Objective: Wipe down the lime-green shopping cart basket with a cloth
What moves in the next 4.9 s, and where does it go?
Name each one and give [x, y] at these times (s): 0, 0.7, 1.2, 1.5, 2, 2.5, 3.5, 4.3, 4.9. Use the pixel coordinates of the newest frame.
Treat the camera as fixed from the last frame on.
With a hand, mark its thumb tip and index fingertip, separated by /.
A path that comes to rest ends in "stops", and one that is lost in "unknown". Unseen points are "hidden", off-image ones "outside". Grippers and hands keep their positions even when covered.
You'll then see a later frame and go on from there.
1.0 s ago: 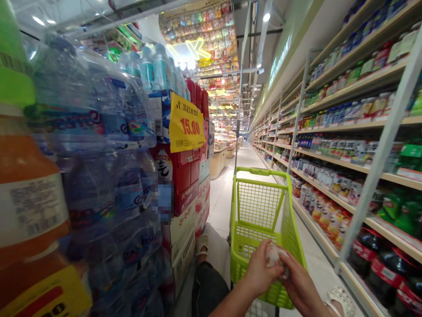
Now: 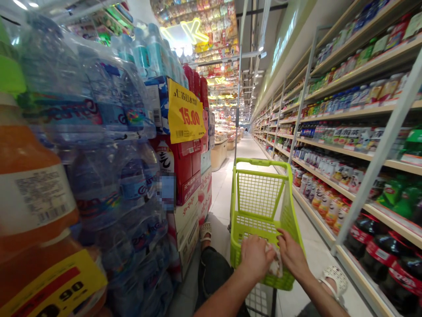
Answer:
lime-green shopping cart: [261, 220] [260, 214] [263, 213] [259, 212] [259, 211] [257, 209] [266, 209] [276, 208] [269, 204]
small whitish cloth: [274, 258] [253, 246] [273, 252] [283, 249] [254, 240] [246, 236] [293, 243] [297, 238] [306, 234]
left hand: [271, 247]/[266, 248] [248, 241]/[249, 238] [267, 252]/[267, 248] [282, 250]/[279, 249] [249, 231]/[251, 234] [237, 226]/[233, 217] [247, 228]/[247, 215] [262, 232]/[259, 232] [262, 232]/[262, 234]
right hand: [279, 237]/[275, 231] [282, 235]/[276, 224] [302, 228]/[297, 221] [301, 226]/[293, 220] [268, 230]/[266, 221] [251, 244]/[245, 236] [295, 248]/[284, 236] [307, 250]/[294, 235] [311, 245]/[298, 229]

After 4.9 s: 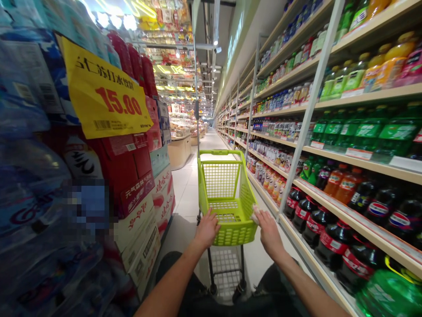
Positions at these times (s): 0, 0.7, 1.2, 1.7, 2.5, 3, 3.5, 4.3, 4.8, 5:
small whitish cloth: [256, 216] [231, 217] [243, 220] [247, 219] [223, 217] [220, 216] [220, 216] [229, 216] [223, 215] [209, 213]
left hand: [220, 224]/[221, 226] [227, 217]/[229, 218] [213, 235]/[213, 221] [208, 238]/[213, 224] [204, 238]/[212, 226] [203, 237]/[212, 226] [204, 237]/[212, 225] [204, 237]/[213, 226] [227, 225]/[224, 208] [211, 220]/[214, 209]
right hand: [259, 224]/[250, 213] [238, 216]/[232, 208] [245, 226]/[237, 218] [253, 224]/[243, 219] [231, 229]/[221, 224] [231, 230]/[220, 222] [231, 231]/[220, 223] [236, 228]/[228, 220] [230, 214]/[221, 208] [228, 217]/[223, 212]

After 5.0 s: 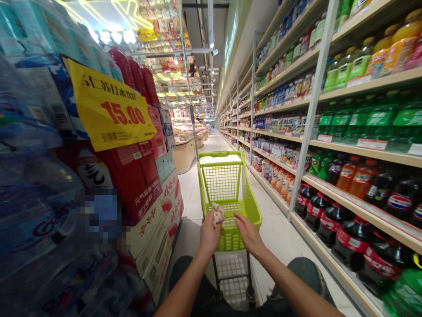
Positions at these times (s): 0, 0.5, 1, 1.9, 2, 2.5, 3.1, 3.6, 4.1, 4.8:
lime-green shopping cart: [226, 199] [227, 199] [228, 199] [229, 200] [229, 201] [229, 200] [229, 200] [230, 201] [234, 202] [236, 204]
small whitish cloth: [218, 215] [223, 225] [232, 225] [232, 231] [228, 224] [234, 226] [229, 231] [225, 228] [258, 236] [235, 214]
left hand: [220, 221]/[222, 211] [219, 228]/[226, 225] [227, 228]/[235, 225] [228, 236]/[236, 227] [223, 228]/[231, 223] [232, 232]/[237, 222] [232, 235]/[235, 224] [223, 229]/[226, 227] [261, 240]/[258, 235] [240, 209]/[242, 206]
right hand: [237, 218]/[231, 213] [252, 225]/[248, 216] [253, 228]/[249, 219] [255, 231]/[247, 221] [255, 232]/[248, 221] [255, 232]/[249, 222] [253, 233]/[249, 221] [253, 230]/[250, 221] [276, 214]/[273, 210] [261, 222]/[260, 215]

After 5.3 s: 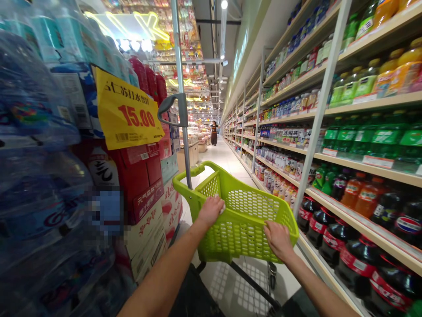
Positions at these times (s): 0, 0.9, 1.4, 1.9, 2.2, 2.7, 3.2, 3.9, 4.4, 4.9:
small whitish cloth: [222, 208] [211, 200] [213, 198] [217, 199] [236, 205] [244, 215] [261, 220] [286, 226] [271, 221] [269, 220]
left hand: [218, 205]/[222, 204] [209, 199]/[211, 197] [210, 198]/[213, 195] [219, 198]/[217, 199] [238, 209]/[241, 201] [216, 206]/[214, 205] [221, 208]/[219, 206] [219, 208]/[217, 206] [222, 209]/[219, 208] [223, 209]/[221, 208]
right hand: [267, 227]/[266, 225] [272, 229]/[270, 224] [274, 228]/[270, 224] [276, 228]/[273, 225] [238, 205]/[237, 196] [249, 220]/[243, 212] [254, 221]/[249, 214] [288, 231]/[281, 222] [277, 227]/[269, 219] [275, 227]/[265, 218]

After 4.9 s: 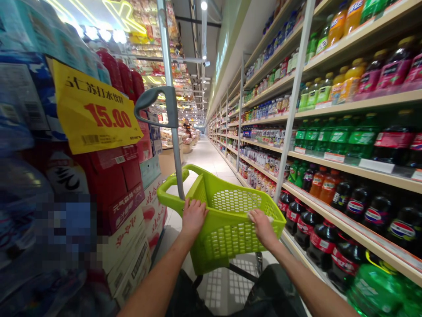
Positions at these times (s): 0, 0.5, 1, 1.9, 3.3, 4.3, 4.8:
small whitish cloth: [251, 216] [238, 214] [225, 212] [215, 208] [266, 217] [236, 214] [194, 229]
left hand: [207, 209]/[205, 208] [208, 210]/[207, 208] [204, 212]/[207, 204] [188, 208]/[184, 195] [184, 206]/[182, 195] [181, 214]/[182, 201] [199, 221]/[202, 222]
right hand: [256, 221]/[248, 214] [244, 223]/[237, 211] [230, 217]/[223, 210] [220, 213]/[212, 204] [271, 221]/[264, 213] [239, 219]/[233, 207] [199, 233]/[194, 214]

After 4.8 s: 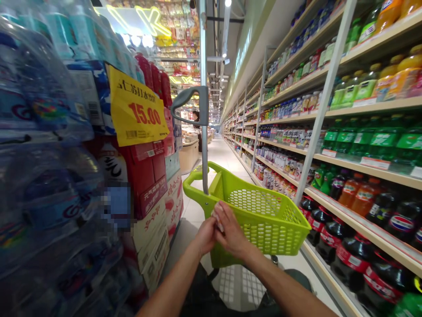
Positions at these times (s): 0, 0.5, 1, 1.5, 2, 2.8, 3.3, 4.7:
small whitish cloth: [216, 222] [213, 218] [211, 215] [209, 213] [228, 205] [261, 229] [280, 227] [271, 230]
left hand: [221, 216]/[224, 217] [195, 201]/[199, 187] [194, 202]/[199, 187] [196, 205]/[198, 188] [211, 218]/[216, 201] [249, 234]/[253, 219] [260, 239]/[264, 224] unknown
right hand: [220, 226]/[217, 208] [205, 167]/[194, 163] [208, 174]/[197, 169] [207, 225]/[200, 219] [230, 217]/[224, 208] [264, 241]/[256, 231] [283, 240]/[275, 228] [279, 236]/[271, 222]

